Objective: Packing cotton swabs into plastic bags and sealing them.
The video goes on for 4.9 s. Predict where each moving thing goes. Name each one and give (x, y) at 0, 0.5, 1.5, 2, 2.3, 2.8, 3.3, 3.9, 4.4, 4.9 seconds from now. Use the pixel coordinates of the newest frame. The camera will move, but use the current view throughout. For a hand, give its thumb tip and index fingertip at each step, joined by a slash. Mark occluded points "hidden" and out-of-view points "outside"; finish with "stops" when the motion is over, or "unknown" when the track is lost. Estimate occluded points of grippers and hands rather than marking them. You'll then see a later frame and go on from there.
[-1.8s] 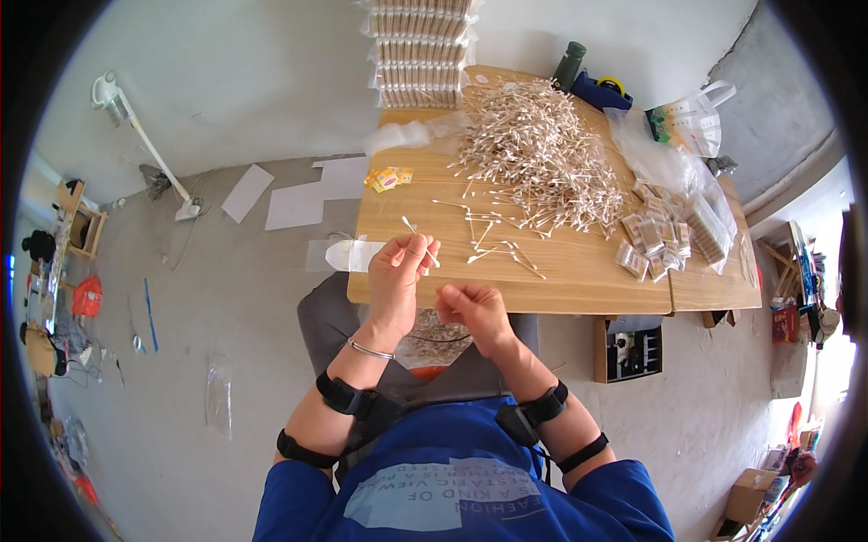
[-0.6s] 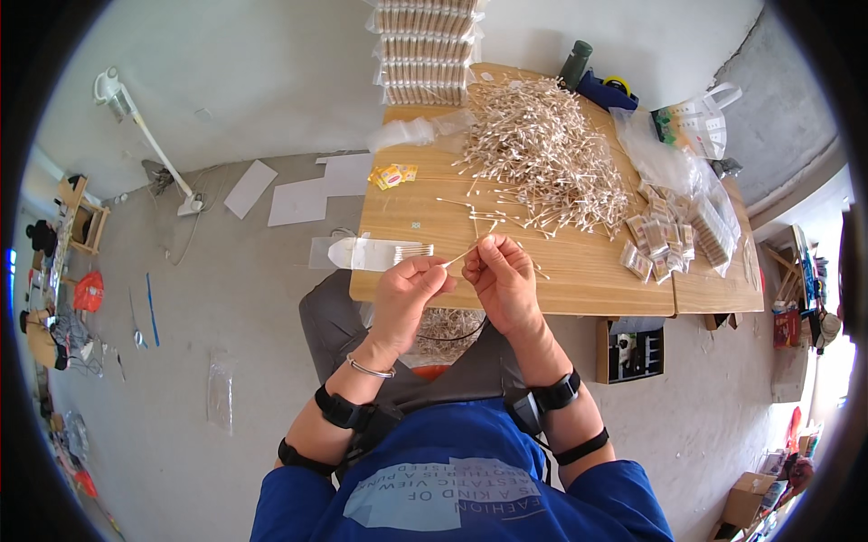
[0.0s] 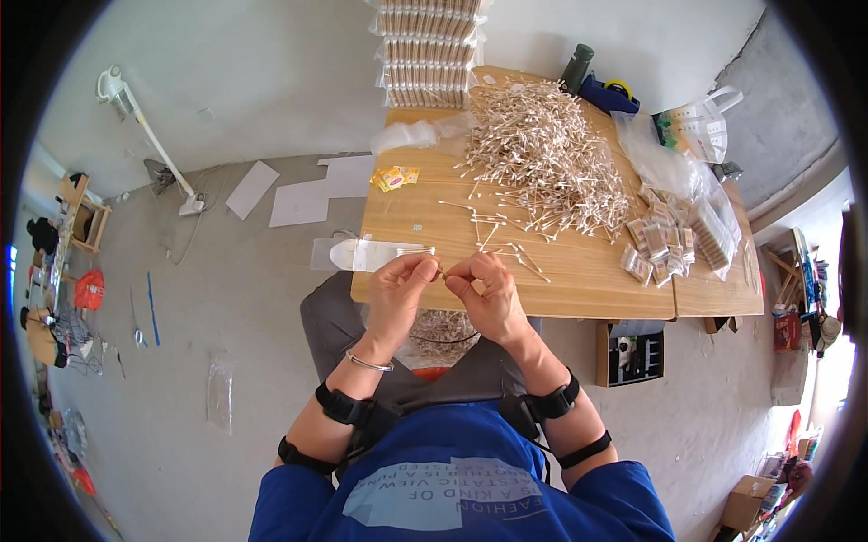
aligned bundle of cotton swabs: (416, 251) (416, 251) (405, 262) stops
left hand: (431, 263)/(435, 259) (425, 266)/(437, 265) (372, 250)/(375, 235) (382, 246)/(392, 231) (362, 244)/(381, 230) (373, 243)/(388, 228) (367, 241)/(386, 228) (410, 307)/(398, 282) (413, 304)/(401, 277) (417, 298)/(401, 271)
right hand: (449, 283)/(451, 277) (442, 287)/(436, 287) (420, 254)/(418, 249) (418, 251)/(421, 239) (413, 273)/(431, 238) (411, 267)/(430, 233) (398, 294)/(423, 249) (396, 294)/(421, 248) (402, 291)/(421, 248) (404, 291)/(421, 249)

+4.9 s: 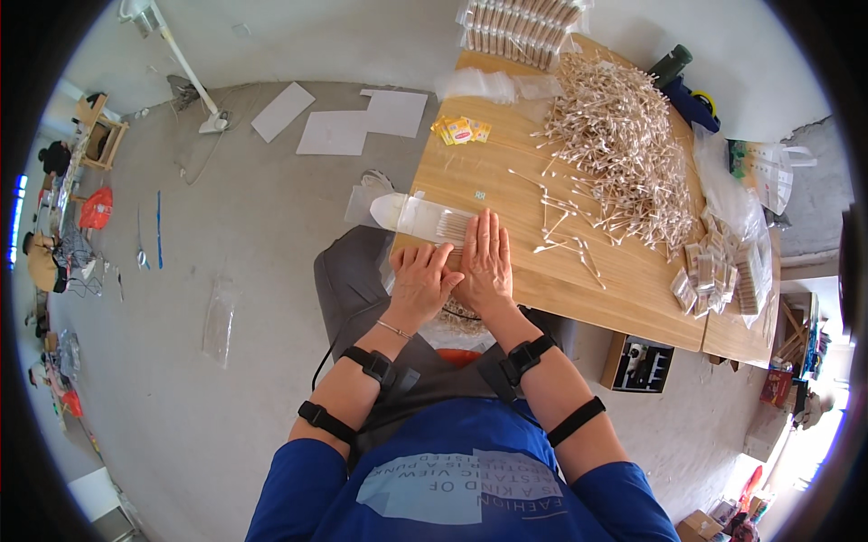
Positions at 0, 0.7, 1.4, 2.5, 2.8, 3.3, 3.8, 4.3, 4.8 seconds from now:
left hand: (465, 275)/(450, 239) (466, 266)/(452, 235) (466, 253)/(455, 222) (453, 247)/(456, 210) (451, 247)/(456, 214) (449, 235)/(449, 200) (426, 211)/(432, 190) (429, 203)/(441, 187) (419, 198)/(434, 182)
right hand: (448, 261)/(477, 217) (449, 256)/(476, 216) (452, 255)/(475, 217) (451, 254)/(473, 217) (447, 254)/(472, 215) (436, 258)/(474, 218) (428, 259)/(463, 220) (425, 247)/(462, 213) (424, 246)/(458, 211)

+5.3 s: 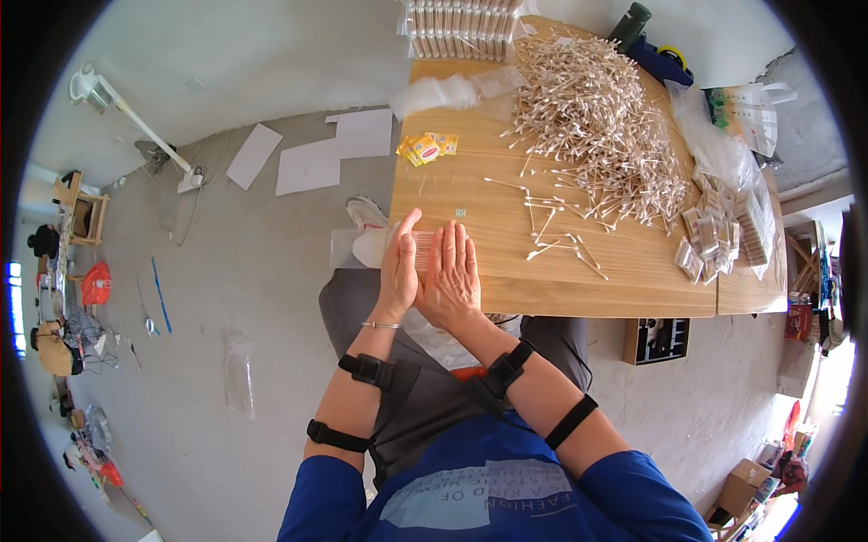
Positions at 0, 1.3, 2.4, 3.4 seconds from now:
aligned bundle of cotton swabs: (425, 251) (385, 248) (380, 249) (388, 248)
small clear plastic bag: (353, 248) (380, 249) (378, 248) (389, 248)
right hand: (414, 273)/(442, 230) (383, 273)/(402, 229) (380, 251)/(395, 210) (419, 223)/(420, 219)

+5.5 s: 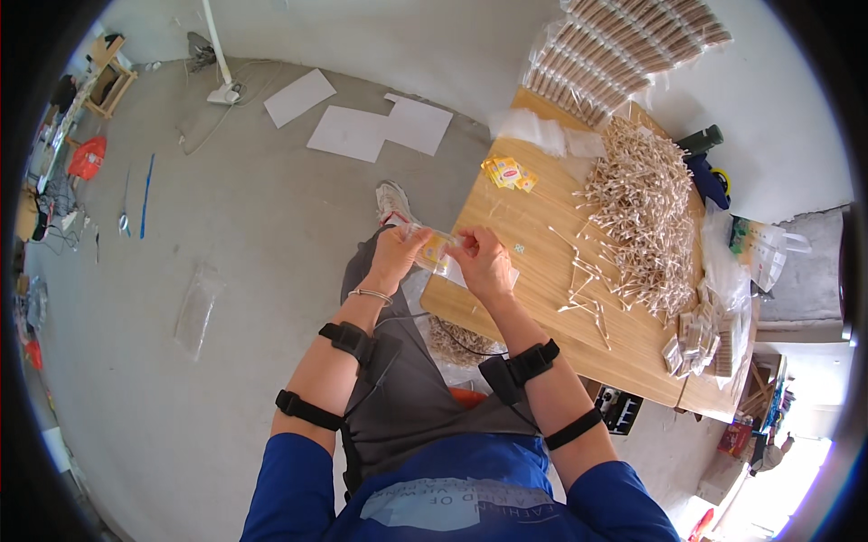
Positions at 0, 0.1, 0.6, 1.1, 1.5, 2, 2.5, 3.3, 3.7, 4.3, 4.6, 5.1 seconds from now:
small cluster of loose cotton swabs: (586, 306) (586, 306) (586, 306) (586, 306) (586, 306) (586, 306) (586, 306) (581, 307) (574, 307) (561, 301) (551, 307) (547, 303)
left hand: (431, 230)/(429, 238) (430, 230)/(428, 237) (430, 227)/(429, 239) (428, 229)/(426, 236) (421, 226)/(418, 238) (525, 300)/(534, 283) (540, 312)/(543, 306) (550, 303)/(559, 296) (550, 299)/(551, 295) (544, 314)/(559, 290) (534, 312)/(541, 287) (514, 279)/(528, 264)
right hand: (449, 250)/(461, 237) (448, 249)/(461, 236) (456, 259)/(465, 245) (409, 310)/(450, 266) (405, 314)/(443, 266) (587, 329)/(615, 322) (585, 328)/(602, 321) (590, 331)/(606, 320) (589, 331)/(606, 320) (590, 340)/(607, 324) (591, 332)/(598, 324) (577, 307)/(579, 302)

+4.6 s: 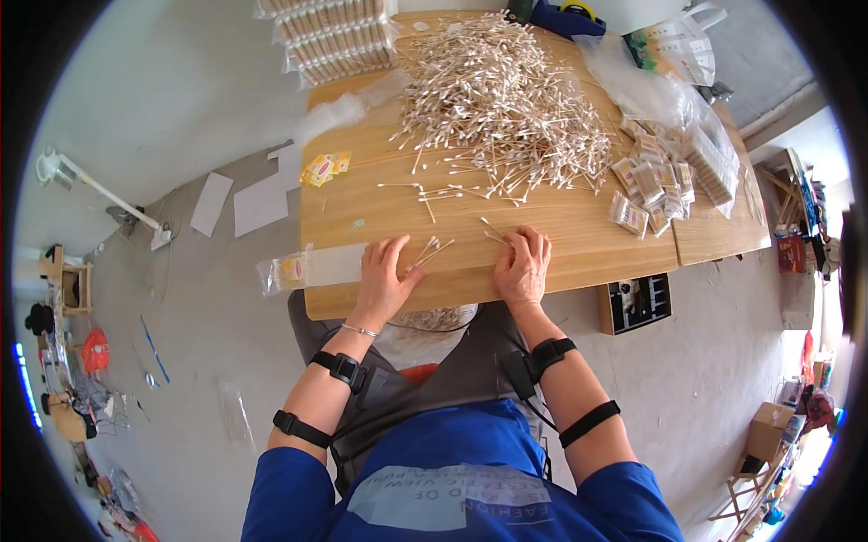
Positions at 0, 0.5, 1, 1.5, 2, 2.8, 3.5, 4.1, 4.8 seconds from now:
small cluster of loose cotton swabs: (431, 252) (425, 252) (416, 265) (416, 256) (418, 254) (420, 261) (391, 253) (413, 262) (413, 262)
left hand: (421, 267)/(409, 241) (380, 250)/(381, 231) (420, 267)/(408, 237) (428, 268)/(410, 236) (424, 268)/(405, 238) (421, 266)/(403, 242) (395, 256)/(379, 225) (395, 252)/(381, 227) (427, 207)/(418, 202)
right hand: (506, 247)/(509, 236) (472, 233)/(473, 228) (439, 258)/(431, 248) (423, 218)/(418, 208) (504, 147)/(531, 119) (433, 237)/(434, 204) (419, 232)/(411, 213) (480, 242)/(477, 217) (489, 239)/(493, 223)

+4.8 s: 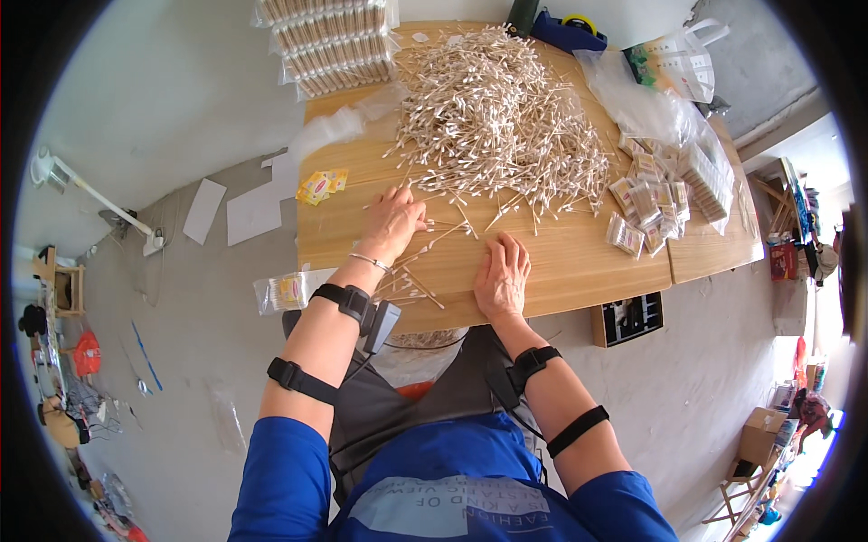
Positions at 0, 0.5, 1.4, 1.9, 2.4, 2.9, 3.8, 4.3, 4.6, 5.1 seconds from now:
small handful of cotton swabs: (429, 222) (446, 233) (451, 211) (429, 221) (443, 226) (487, 211) (455, 258) (434, 266) (445, 319) hidden
left hand: (424, 226)/(414, 221) (442, 239)/(433, 232) (442, 216)/(441, 211) (413, 225)/(419, 214) (436, 205)/(444, 216) (481, 220)/(482, 202) (440, 269)/(436, 263) (431, 278)/(426, 275) (431, 320)/(428, 314) (420, 348)/(421, 339)
right hand: (486, 259)/(490, 242) (481, 260)/(486, 242) (479, 262)/(486, 241) (478, 260)/(485, 241) (482, 260)/(488, 241) (482, 264)/(492, 237) (485, 262)/(498, 231) (469, 267)/(466, 253) (468, 264)/(469, 257) (471, 262)/(473, 254)

